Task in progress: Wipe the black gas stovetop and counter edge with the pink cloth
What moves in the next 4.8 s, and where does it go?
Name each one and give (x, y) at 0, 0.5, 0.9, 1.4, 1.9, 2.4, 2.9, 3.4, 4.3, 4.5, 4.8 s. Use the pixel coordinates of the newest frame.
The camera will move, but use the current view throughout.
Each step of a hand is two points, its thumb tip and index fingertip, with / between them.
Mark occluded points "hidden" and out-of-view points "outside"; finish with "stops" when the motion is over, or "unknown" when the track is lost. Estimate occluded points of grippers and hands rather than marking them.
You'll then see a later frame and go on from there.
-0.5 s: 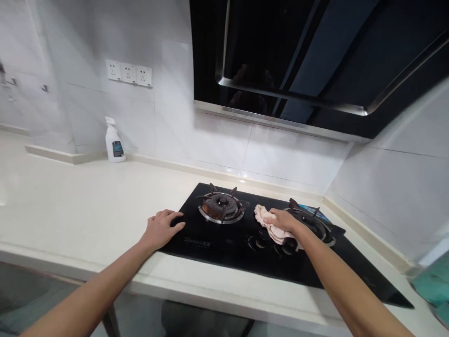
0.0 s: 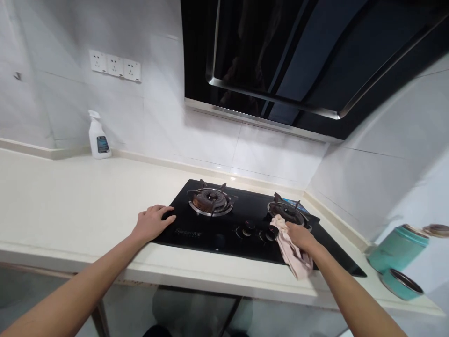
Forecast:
pink cloth: (292, 248) (280, 281) (256, 274) (312, 271) (290, 240) (230, 221) (215, 238) (300, 264) (293, 260) (301, 249) (315, 252)
right hand: (284, 230)/(284, 232) (270, 255)/(272, 257) (248, 257)/(255, 266) (301, 252)/(303, 258) (275, 226)/(275, 228) (235, 223)/(228, 218) (213, 241)/(213, 234) (299, 259)/(297, 256) (284, 248)/(286, 246) (290, 239)/(292, 235) (278, 238)/(272, 225)

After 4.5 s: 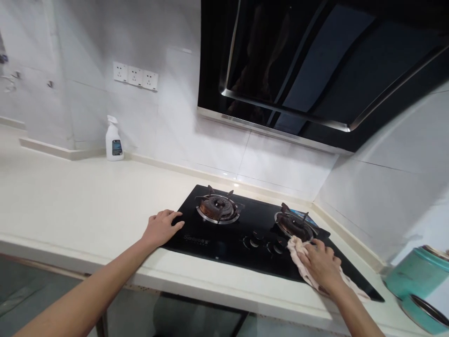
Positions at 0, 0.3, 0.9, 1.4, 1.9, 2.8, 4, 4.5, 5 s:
pink cloth: (311, 265) (328, 269) (324, 266) (325, 270) (318, 267) (252, 275) (372, 302) (244, 282) (179, 274)
left hand: (182, 221)/(181, 215) (182, 222)/(182, 216) (182, 222)/(182, 216) (183, 222)/(182, 216) (183, 222)/(182, 216) (183, 220)/(182, 214) (183, 219)/(182, 214) (184, 222)/(184, 215) (181, 238)/(186, 227)
right hand: (300, 253)/(302, 249) (287, 251)/(280, 237) (282, 247)/(283, 245) (275, 242)/(286, 246) (293, 253)/(291, 241) (221, 275)/(225, 264) (338, 277)/(343, 277) (213, 275)/(219, 265) (171, 266)/(170, 250)

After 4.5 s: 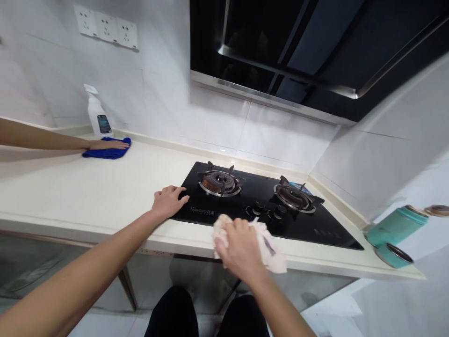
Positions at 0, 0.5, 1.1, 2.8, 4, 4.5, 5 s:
pink cloth: (247, 242) (189, 240) (233, 247) (148, 188) (165, 189) (83, 218) (126, 228)
left hand: (186, 196)/(185, 190) (186, 210)/(190, 200) (254, 249)/(247, 230) (165, 188)/(158, 177) (174, 191)/(173, 183) (97, 216)/(93, 209) (137, 225)/(132, 221)
right hand: (219, 239)/(224, 231) (180, 233)/(178, 220) (257, 229)/(253, 228) unknown

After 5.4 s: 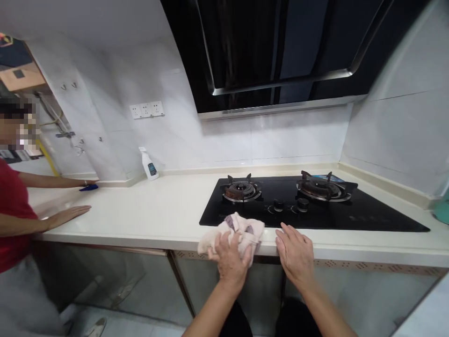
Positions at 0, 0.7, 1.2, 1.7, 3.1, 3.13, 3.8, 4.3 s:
pink cloth: (234, 234) (230, 247) (159, 241) (175, 238) (289, 242) (286, 242) (365, 240) (404, 241)
left hand: (247, 247)/(237, 234) (222, 259)/(228, 250) (157, 254)/(158, 237) (175, 252)/(175, 235) (247, 224)/(246, 215) (244, 221)/(242, 213) (245, 222)/(242, 218) (246, 222)/(244, 218)
right hand: (279, 239)/(276, 232) (283, 250)/(279, 237) (281, 246)/(278, 236) (281, 245)/(277, 235) (257, 249)/(269, 227) (255, 249)/(268, 227) (349, 231)/(351, 228) (396, 236)/(406, 233)

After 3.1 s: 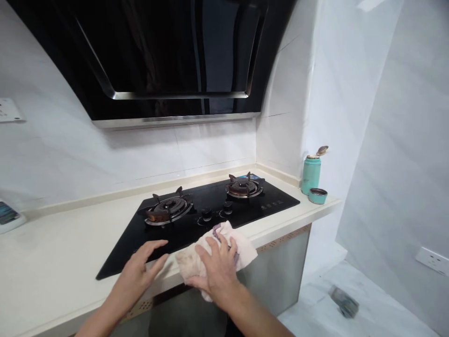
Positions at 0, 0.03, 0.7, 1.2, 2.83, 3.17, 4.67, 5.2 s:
pink cloth: (217, 256) (215, 257) (271, 228) (291, 219) (233, 276) (207, 291) (175, 319) (231, 285)
right hand: (184, 281)/(197, 248) (182, 282)/(195, 249) (261, 224)/(263, 221) (286, 218)/(292, 212) (231, 267)/(233, 248) (215, 285)/(219, 268) (174, 299)/(191, 279) (237, 272)/(241, 262)

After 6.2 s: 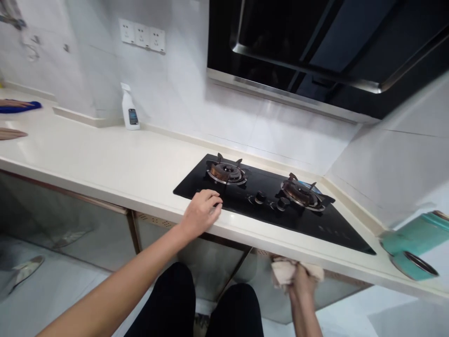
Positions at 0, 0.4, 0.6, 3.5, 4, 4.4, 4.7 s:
pink cloth: (293, 271) (232, 257) (205, 249) hidden hidden hidden (146, 226)
left hand: (220, 208)/(223, 208) (218, 274)/(218, 276) (206, 258)/(208, 261) unknown
right hand: (297, 259)/(300, 255) (233, 245)/(237, 240) (210, 247)/(218, 237) (272, 228)/(271, 226) stops

